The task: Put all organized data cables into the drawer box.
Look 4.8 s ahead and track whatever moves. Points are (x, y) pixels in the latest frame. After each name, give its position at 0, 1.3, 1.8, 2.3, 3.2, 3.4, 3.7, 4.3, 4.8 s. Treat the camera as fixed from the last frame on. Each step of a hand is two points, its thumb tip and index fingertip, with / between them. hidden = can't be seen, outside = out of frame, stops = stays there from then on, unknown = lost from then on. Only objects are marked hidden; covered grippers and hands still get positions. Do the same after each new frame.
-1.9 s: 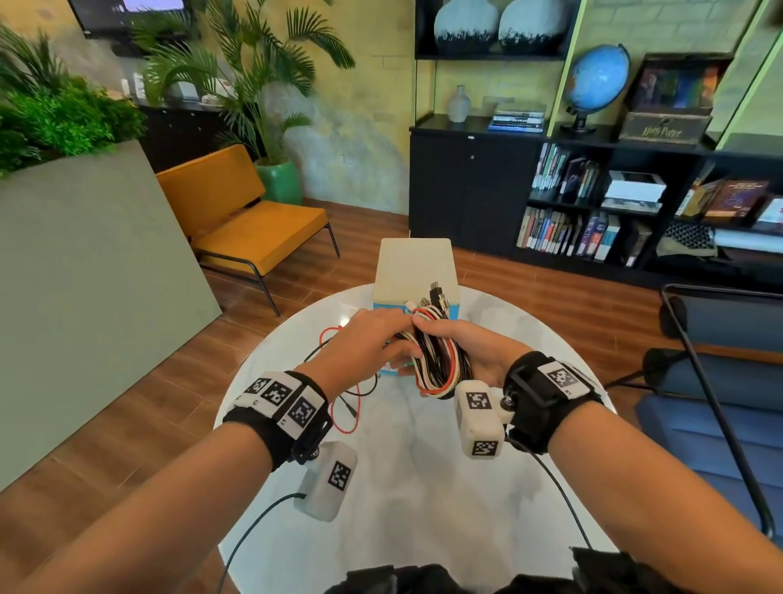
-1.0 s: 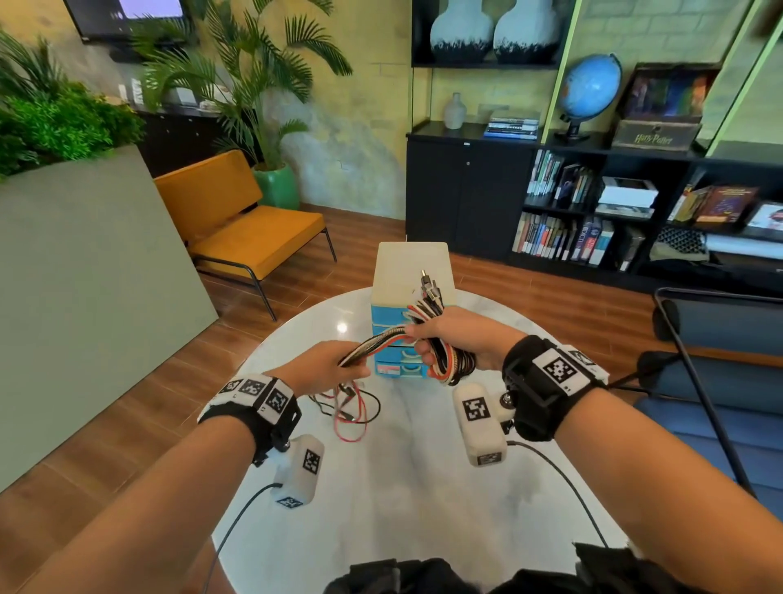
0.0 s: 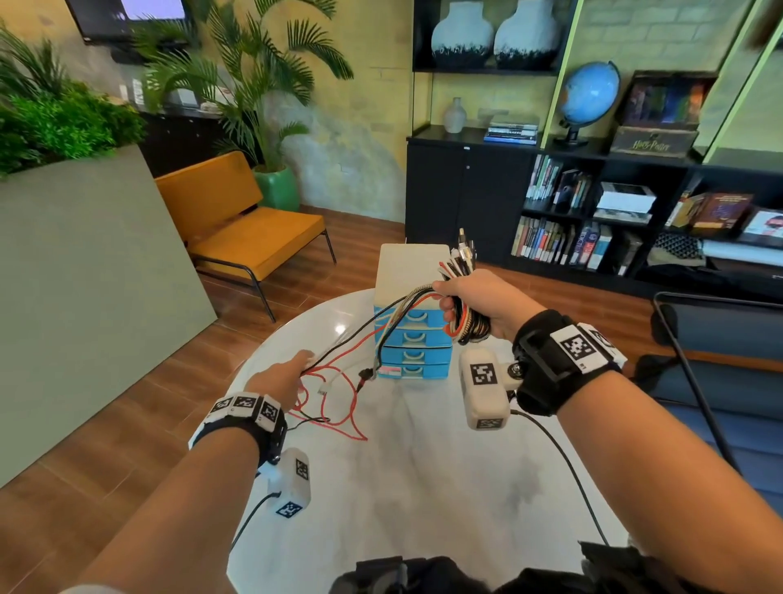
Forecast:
bundle of red, black and white data cables: (462, 300) (429, 301) (439, 322) (467, 326) (448, 330) (447, 337) (447, 348) (474, 312) (469, 311)
left hand: (298, 384)/(309, 360) (354, 391)/(341, 396) (344, 321)/(359, 311) (388, 318)/(384, 355) (433, 352)/(437, 344) (429, 360)/(433, 353) (425, 376)/(426, 379) (429, 369)/(425, 390) (412, 358)/(422, 382)
right hand: (433, 286)/(437, 302) (399, 281)/(399, 289) (405, 313)/(410, 325) (433, 318)/(441, 331) (434, 285)/(413, 305) (422, 292)/(408, 310) (421, 338)/(422, 328) (455, 288)/(455, 299) (450, 291)/(459, 290)

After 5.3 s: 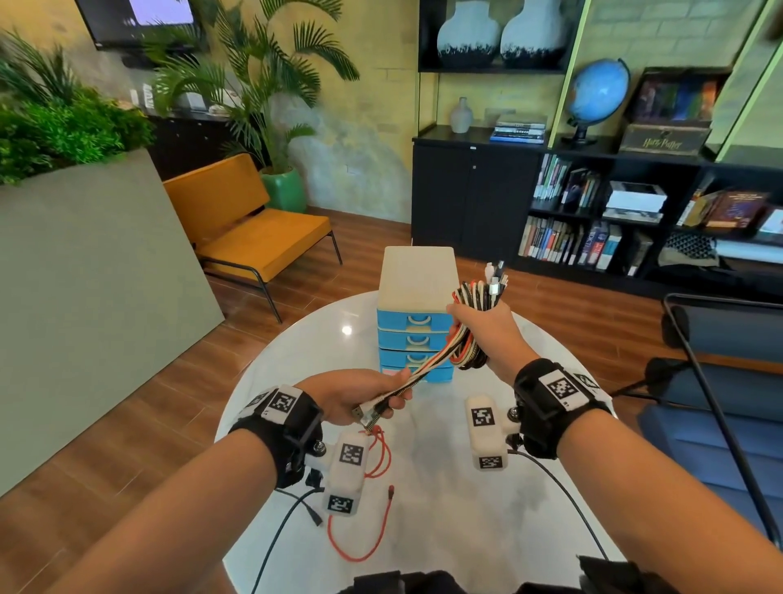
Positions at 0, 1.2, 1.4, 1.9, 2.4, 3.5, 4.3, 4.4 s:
bundle of red, black and white data cables: (472, 326) (438, 372) (434, 379) (435, 395) (438, 397) (469, 335) (472, 343) (471, 345)
left hand: (413, 369)/(414, 393) (429, 385)/(436, 364) (425, 398)/(430, 374) (431, 421)/(415, 329) (415, 417)/(419, 347) (332, 379)/(335, 395) (386, 341)/(395, 359) (389, 340)/(401, 356)
right hand: (449, 308)/(452, 310) (405, 350)/(399, 337) (400, 366)/(393, 351) (403, 396)/(401, 392) (408, 404)/(407, 400) (442, 321)/(444, 334) (444, 328)/(444, 327) (441, 325)/(444, 325)

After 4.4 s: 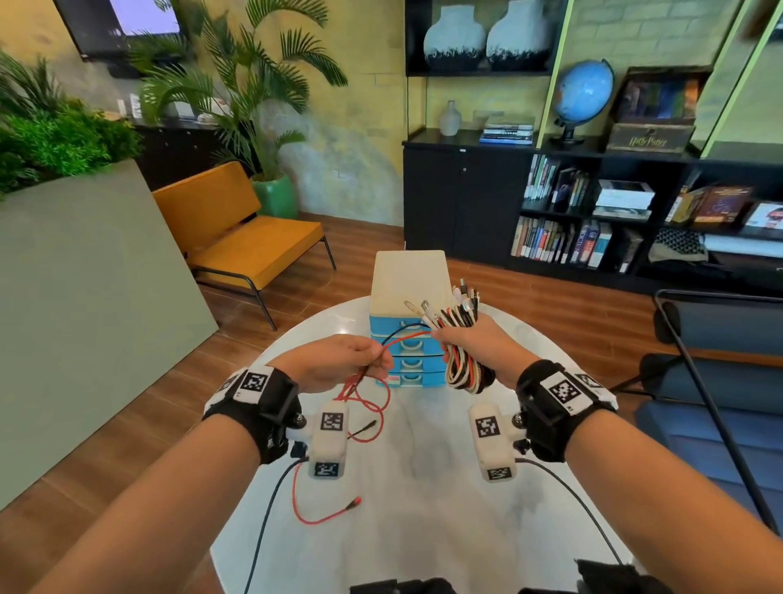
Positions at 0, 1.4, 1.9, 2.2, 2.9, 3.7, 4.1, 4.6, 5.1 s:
bundle of red, black and white data cables: (464, 349) (495, 292) (482, 293) (444, 303) (465, 319) (438, 363) (475, 311) (445, 344) (461, 330)
left hand: (381, 347)/(393, 363) (346, 395)/(357, 385) (322, 383)/(346, 378) (408, 315)/(422, 350) (401, 368)/(406, 364) (413, 360)/(405, 324) (340, 377)/(341, 383) (383, 305)/(393, 301) (400, 331)/(411, 343)
right hand: (433, 330)/(436, 330) (480, 285)/(502, 263) (465, 283)/(484, 266) (428, 299)/(441, 278) (440, 315)/(439, 305) (408, 359)/(404, 348) (449, 303)/(450, 295) (416, 341)/(409, 328) (431, 317)/(431, 302)

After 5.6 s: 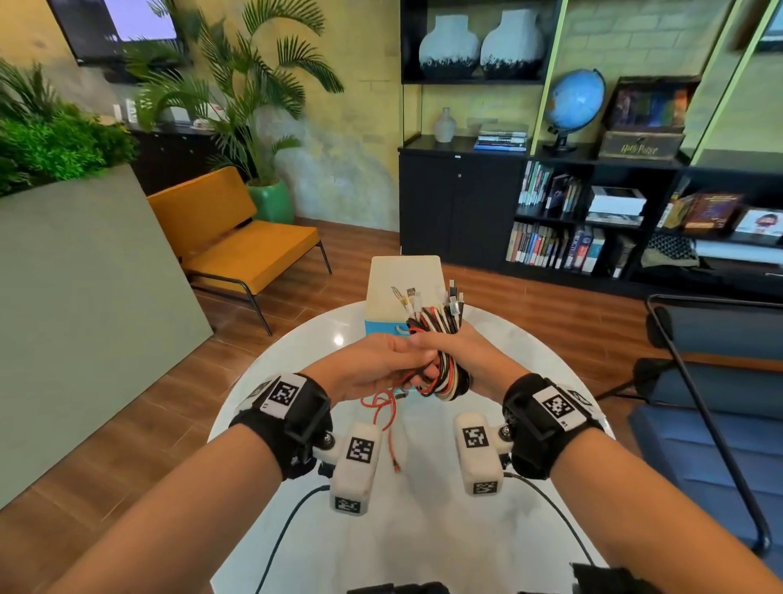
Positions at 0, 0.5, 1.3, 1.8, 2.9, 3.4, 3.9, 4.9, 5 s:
bundle of red, black and white data cables: (438, 354) (484, 313) (436, 356) (440, 365) (488, 345) (490, 339) (489, 342) (469, 338) (463, 337)
left hand: (431, 353)/(440, 365) (399, 362)/(399, 381) (408, 341)/(401, 333) (396, 370)/(395, 360) (311, 312)/(314, 317) (319, 323)/(322, 332) (326, 336)/(329, 359) (331, 348)/(334, 351) (362, 349)/(362, 357)
right hand: (406, 337)/(406, 317) (465, 301)/(484, 288) (408, 347)/(406, 325) (418, 359)/(412, 345) (471, 335)/(475, 336) (475, 331)/(483, 327) (475, 332)/(481, 332) (456, 328)/(458, 327) (446, 325)/(450, 323)

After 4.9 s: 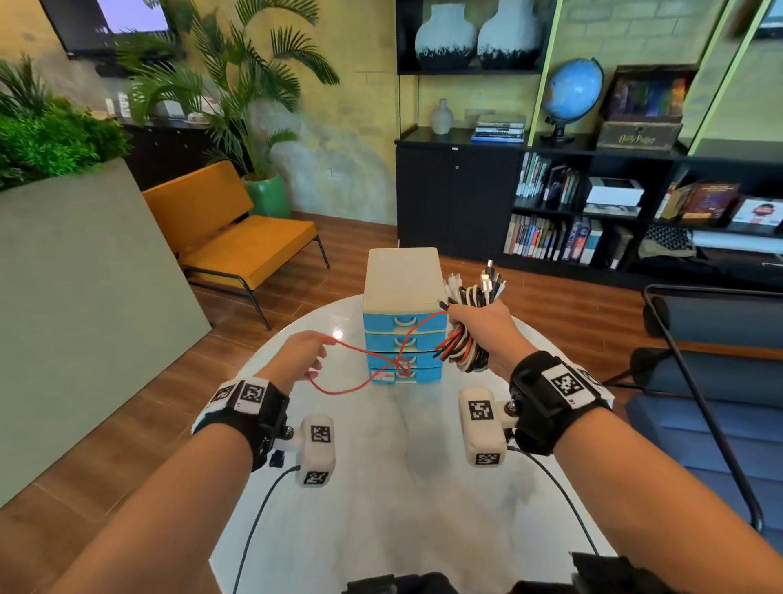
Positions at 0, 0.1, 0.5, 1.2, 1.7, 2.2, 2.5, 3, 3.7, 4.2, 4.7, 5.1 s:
bundle of red, black and white data cables: (466, 328) (460, 327) (483, 332) (474, 339) (459, 331) (456, 336) (443, 344) (502, 309) (448, 359) (480, 346) (443, 351) (488, 317)
left hand: (329, 340)/(332, 343) (360, 341)/(361, 349) (340, 311)/(355, 326) (318, 356)/(322, 360) (405, 325)/(408, 342) (419, 327)/(429, 333) (439, 341)/(444, 350) (399, 388)/(397, 406) (417, 332)/(417, 345) (375, 347)/(385, 359) (435, 354)/(438, 365) (395, 375)/(387, 394)
right hand: (453, 318)/(456, 317) (443, 315)/(448, 314) (467, 324)/(470, 321) (460, 332)/(457, 331) (442, 321)/(439, 313) (430, 305)/(431, 306) (408, 317)/(408, 304) (484, 296)/(494, 287) (425, 352)/(418, 344) (454, 328)/(454, 325) (407, 332)/(407, 314) (470, 298)/(467, 299)

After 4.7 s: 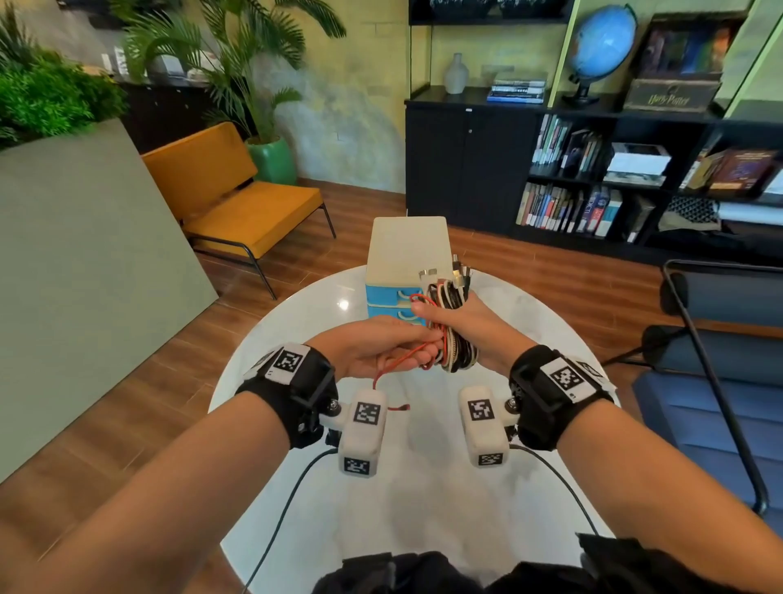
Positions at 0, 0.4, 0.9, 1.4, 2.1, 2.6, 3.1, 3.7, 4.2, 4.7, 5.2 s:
bundle of red, black and white data cables: (448, 328) (497, 292) (448, 327) (449, 327) (429, 350) (406, 348) (403, 343) (402, 321) (417, 313) (427, 312) (406, 304)
blue plastic drawer: (401, 296) (401, 296) (401, 296) (401, 296) (401, 296) (401, 296) (401, 296) (401, 296) (408, 311) (400, 323) (400, 323)
left hand: (439, 332)/(442, 343) (396, 352)/(387, 372) (414, 302)/(413, 312) (407, 324)/(423, 277) (417, 348)/(415, 323) (404, 362)/(407, 333) (416, 358)/(412, 338) (367, 293)/(391, 276) (380, 308)/(391, 282) (381, 338)/(392, 278) (380, 304)/(386, 308)
right hand: (410, 307)/(411, 287) (479, 272)/(476, 273) (422, 314)/(418, 296) (428, 321)/(425, 323) (401, 351)/(417, 334) (417, 361)/(407, 318) (420, 355)/(411, 333) (426, 336)/(414, 309) (449, 337)/(432, 320) (452, 330)/(454, 306) (417, 307)/(425, 302)

